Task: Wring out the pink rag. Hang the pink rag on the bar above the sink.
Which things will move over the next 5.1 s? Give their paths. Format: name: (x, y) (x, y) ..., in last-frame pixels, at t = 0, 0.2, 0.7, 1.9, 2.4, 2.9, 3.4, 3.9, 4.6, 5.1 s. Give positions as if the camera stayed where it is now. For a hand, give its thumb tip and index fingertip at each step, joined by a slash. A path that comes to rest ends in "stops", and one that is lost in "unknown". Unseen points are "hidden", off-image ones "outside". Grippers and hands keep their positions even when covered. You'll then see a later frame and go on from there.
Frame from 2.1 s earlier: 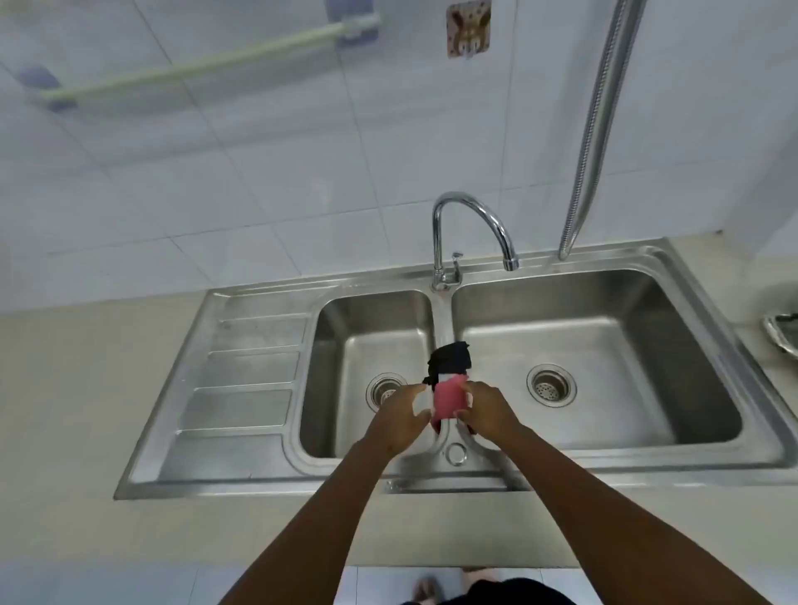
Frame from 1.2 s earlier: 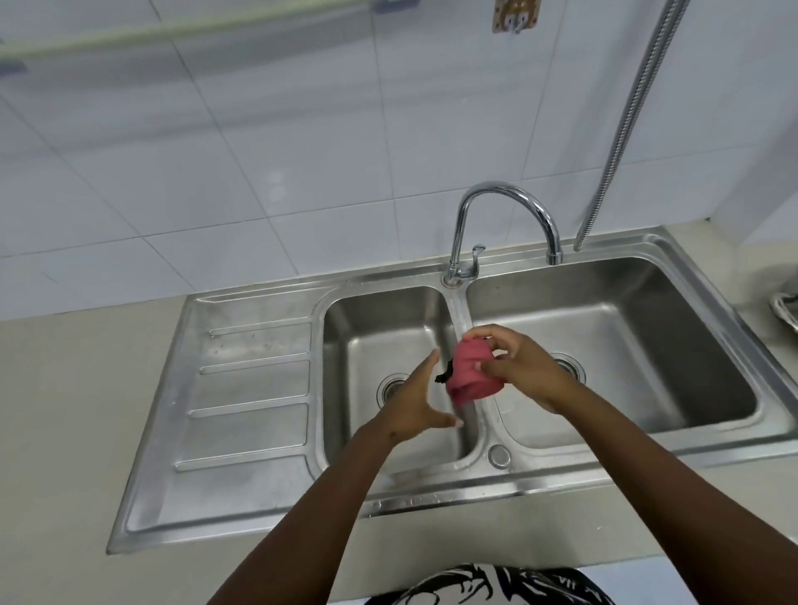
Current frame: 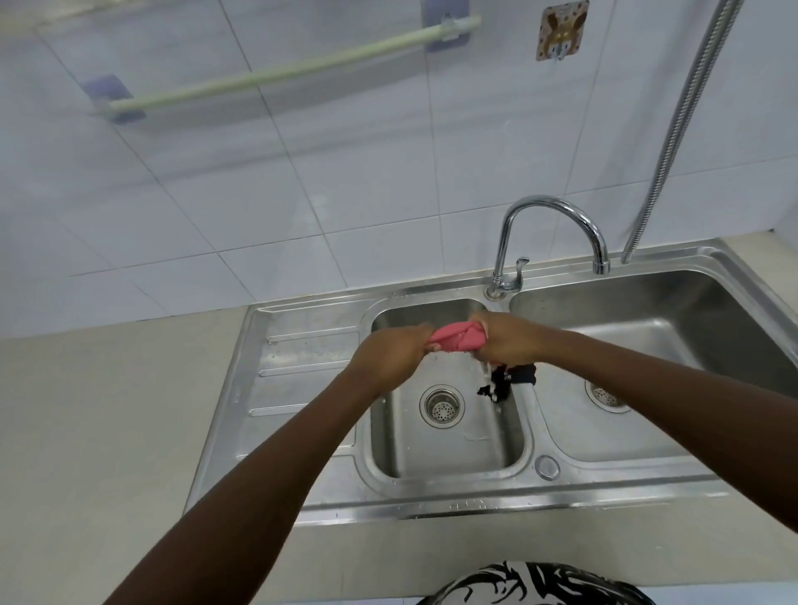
pink rag: (458, 336) (456, 332) (447, 331) (446, 326) (441, 324) (446, 336) (463, 350) (471, 336) (467, 313) (465, 340)
left hand: (432, 342)/(423, 343) (441, 335)/(439, 340) (443, 339)/(435, 348) (438, 339)/(422, 342) (410, 333)/(411, 327) (438, 347)/(423, 338) (441, 337)/(446, 326) (445, 324)/(446, 337) (391, 287)/(402, 292) (356, 305)/(376, 299)
right hand: (473, 353)/(472, 341) (468, 350)/(470, 330) (472, 337)/(474, 317) (457, 333)/(469, 326) (452, 349)/(464, 346) (445, 341)/(465, 352) (479, 321)/(474, 328) (497, 293)/(474, 295) (539, 277)/(551, 280) (530, 286)/(539, 291)

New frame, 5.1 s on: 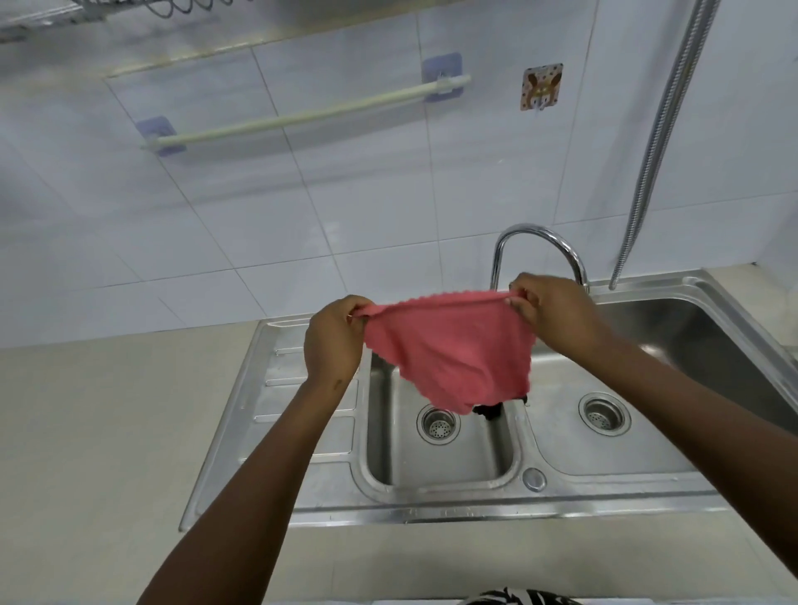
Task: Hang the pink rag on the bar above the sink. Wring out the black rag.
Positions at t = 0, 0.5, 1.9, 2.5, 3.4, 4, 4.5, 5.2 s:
pink rag: (451, 346) (406, 278) (317, 166) (279, 166) (266, 163) (259, 162) stops
black rag: (490, 410) (490, 410) (490, 410) (490, 410) (490, 410) (490, 410) (490, 410) (500, 379)
left hand: (356, 311)/(374, 307) (294, 245)/(306, 250) (226, 122)/(230, 116) (147, 145)/(177, 128) (150, 178)/(159, 162) (319, 186)/(321, 163) (447, 300)/(450, 280) (460, 427)/(460, 410)
right hand: (510, 299)/(518, 303) (465, 209)/(466, 217) (348, 103)/(350, 103) (316, 114)/(317, 115) (321, 118)/(315, 125) (386, 162)/(382, 142) (515, 305)/(511, 285) (508, 401)/(508, 375)

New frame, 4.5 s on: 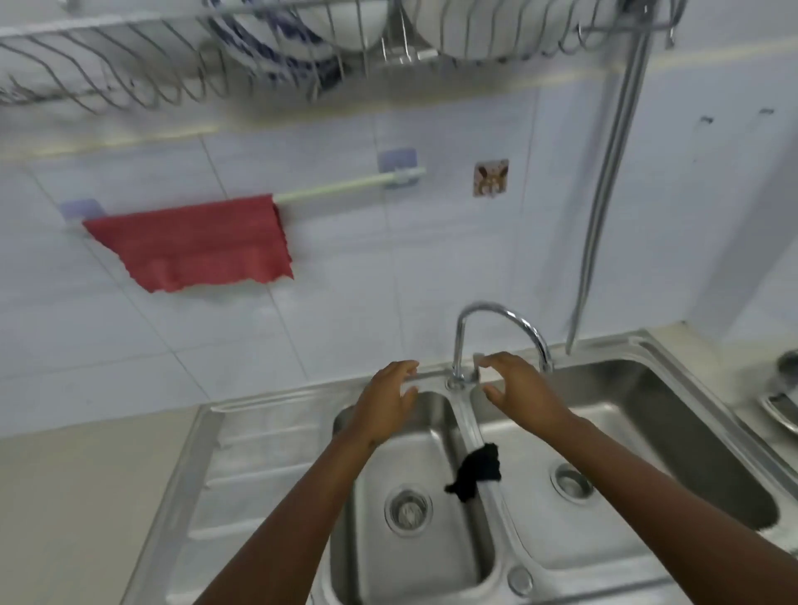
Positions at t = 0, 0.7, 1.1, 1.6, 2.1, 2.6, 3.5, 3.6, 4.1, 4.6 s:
black rag: (476, 470) (473, 469) (483, 479) (479, 471) (464, 468) (433, 450) (420, 424) (426, 425) (428, 422) (416, 413)
left hand: (414, 387)/(415, 364) (435, 527)/(434, 504) (439, 537)/(441, 518) (499, 516)/(463, 450) (455, 489)/(463, 482) (425, 458)/(414, 463) (413, 412)/(416, 435) (415, 424)/(411, 440) (412, 424)/(403, 422) (411, 420)/(420, 429)
right hand: (485, 390)/(478, 368) (484, 486)/(480, 454) (501, 484)/(491, 470) (491, 455)/(472, 436) (487, 477)/(484, 461) (458, 459)/(453, 441) (445, 427)/(444, 416) (437, 433)/(443, 417) (436, 434)/(443, 431) (459, 404)/(443, 400)

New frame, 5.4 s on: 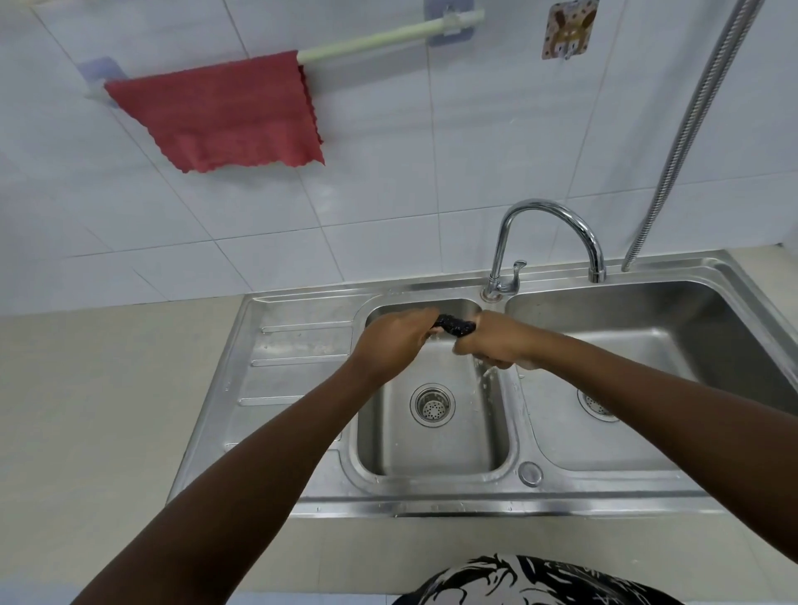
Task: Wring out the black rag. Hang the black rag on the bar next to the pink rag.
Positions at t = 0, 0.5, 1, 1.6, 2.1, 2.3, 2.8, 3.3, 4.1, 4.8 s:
black rag: (455, 326) (457, 344) (470, 354) (488, 357) (464, 376) (464, 376) (454, 370) (450, 384) (331, 141) (343, 97)
left hand: (426, 328)/(433, 325) (427, 341)/(428, 340) (449, 363)/(428, 381) (405, 315)/(409, 321) (404, 347)/(389, 337) (371, 337)/(372, 338) (390, 343)/(391, 348) (353, 332)/(362, 336) (187, 55)/(205, 73) (254, 55)/(257, 59)
right hand: (457, 353)/(468, 346) (477, 346)/(465, 338) (497, 320)/(491, 320) (509, 334)/(507, 336) (517, 323)/(522, 321) (525, 355)/(519, 342) (551, 313)/(541, 313) (534, 325)/(516, 327) (441, 25)/(425, 23) (390, 27)/(397, 24)

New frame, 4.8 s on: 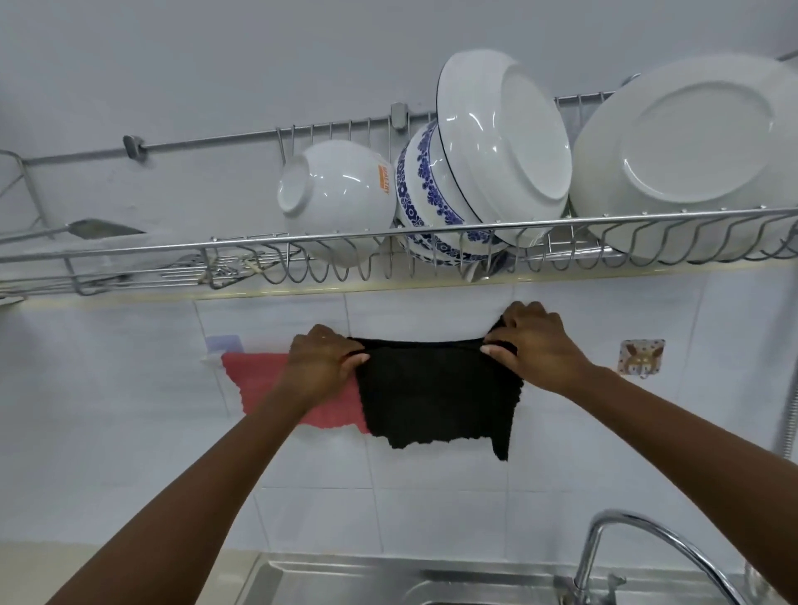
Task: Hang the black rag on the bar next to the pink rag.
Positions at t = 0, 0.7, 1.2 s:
right hand: (487, 348)/(490, 342) (498, 350)/(498, 345) (513, 352)/(515, 347)

